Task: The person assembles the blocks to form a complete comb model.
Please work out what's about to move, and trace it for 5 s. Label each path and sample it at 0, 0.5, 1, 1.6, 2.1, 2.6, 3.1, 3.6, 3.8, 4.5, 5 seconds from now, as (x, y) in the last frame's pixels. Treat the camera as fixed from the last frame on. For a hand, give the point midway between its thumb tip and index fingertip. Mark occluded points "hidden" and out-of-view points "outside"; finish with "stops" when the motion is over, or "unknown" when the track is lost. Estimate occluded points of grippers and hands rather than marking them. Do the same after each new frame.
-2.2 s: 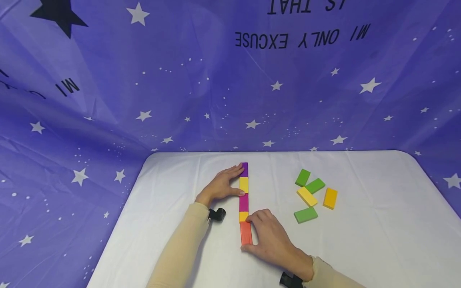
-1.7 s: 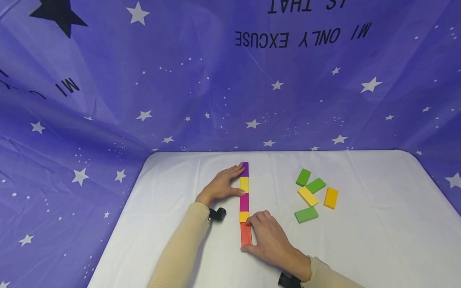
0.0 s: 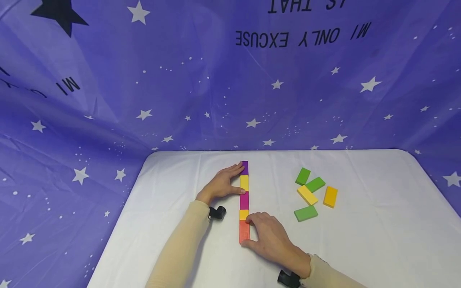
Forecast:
light green block: (305, 214) (305, 214) (305, 214) (305, 213) (305, 212) (305, 215) (301, 217) (302, 218) (301, 217) (293, 217) (273, 226)
right hand: (243, 235) (242, 232) (262, 222) (304, 211) (306, 213) (304, 216) (299, 219) (296, 218) (296, 219) (288, 217) (269, 228)

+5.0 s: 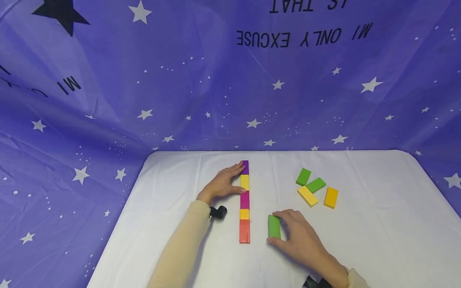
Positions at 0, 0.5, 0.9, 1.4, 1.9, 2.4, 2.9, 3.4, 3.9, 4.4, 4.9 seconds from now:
light green block: (274, 226) (262, 233) (255, 242) (249, 249) (246, 256) stops
right hand: (270, 229) (259, 235) (251, 245) (244, 253) (241, 261) (241, 265) (242, 263) (244, 260) (244, 258) (268, 219) (292, 186)

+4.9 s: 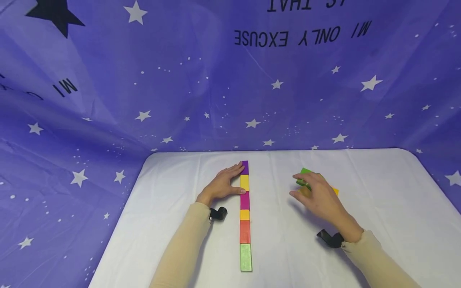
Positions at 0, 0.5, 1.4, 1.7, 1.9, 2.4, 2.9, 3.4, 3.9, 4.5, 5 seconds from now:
green block: (303, 174) (303, 174) (302, 174) (302, 175) (301, 174) (298, 173) (289, 170) (276, 167) (268, 166) (261, 164) (261, 164)
right hand: (292, 186) (301, 175) (302, 174) (302, 173) (302, 174) (299, 172) (289, 170) (275, 168) (267, 167) (260, 164) (261, 163)

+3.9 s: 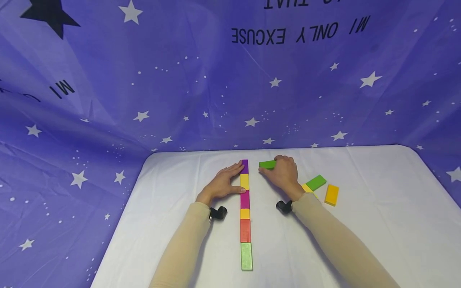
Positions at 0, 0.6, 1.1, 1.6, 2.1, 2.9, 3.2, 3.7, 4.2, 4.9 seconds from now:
green block: (268, 165) (261, 163) (260, 163) (258, 163) stops
right hand: (267, 165) (260, 163) (261, 162) (260, 162) (259, 162) (265, 159) (273, 159) (293, 162) (312, 166) (320, 174)

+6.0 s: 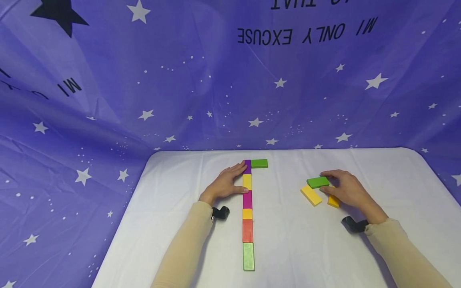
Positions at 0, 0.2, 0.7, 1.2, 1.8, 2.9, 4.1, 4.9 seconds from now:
green block: (318, 182) (317, 183) (316, 181) (308, 176) (292, 174) (272, 175) (261, 175) (260, 174)
right hand: (322, 182) (323, 183) (322, 181) (313, 176) (296, 176) (275, 176) (265, 175) (263, 175)

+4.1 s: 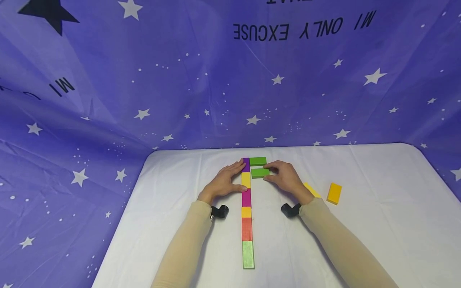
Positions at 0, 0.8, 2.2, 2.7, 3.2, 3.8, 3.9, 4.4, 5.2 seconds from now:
yellow block: (312, 191) (312, 191) (312, 191) (312, 191) (310, 192) (307, 193) (307, 193) (307, 193) (302, 190)
right hand: (263, 173) (262, 173) (304, 178) (315, 189) (313, 196) (311, 194) (311, 193) (310, 194) (307, 191)

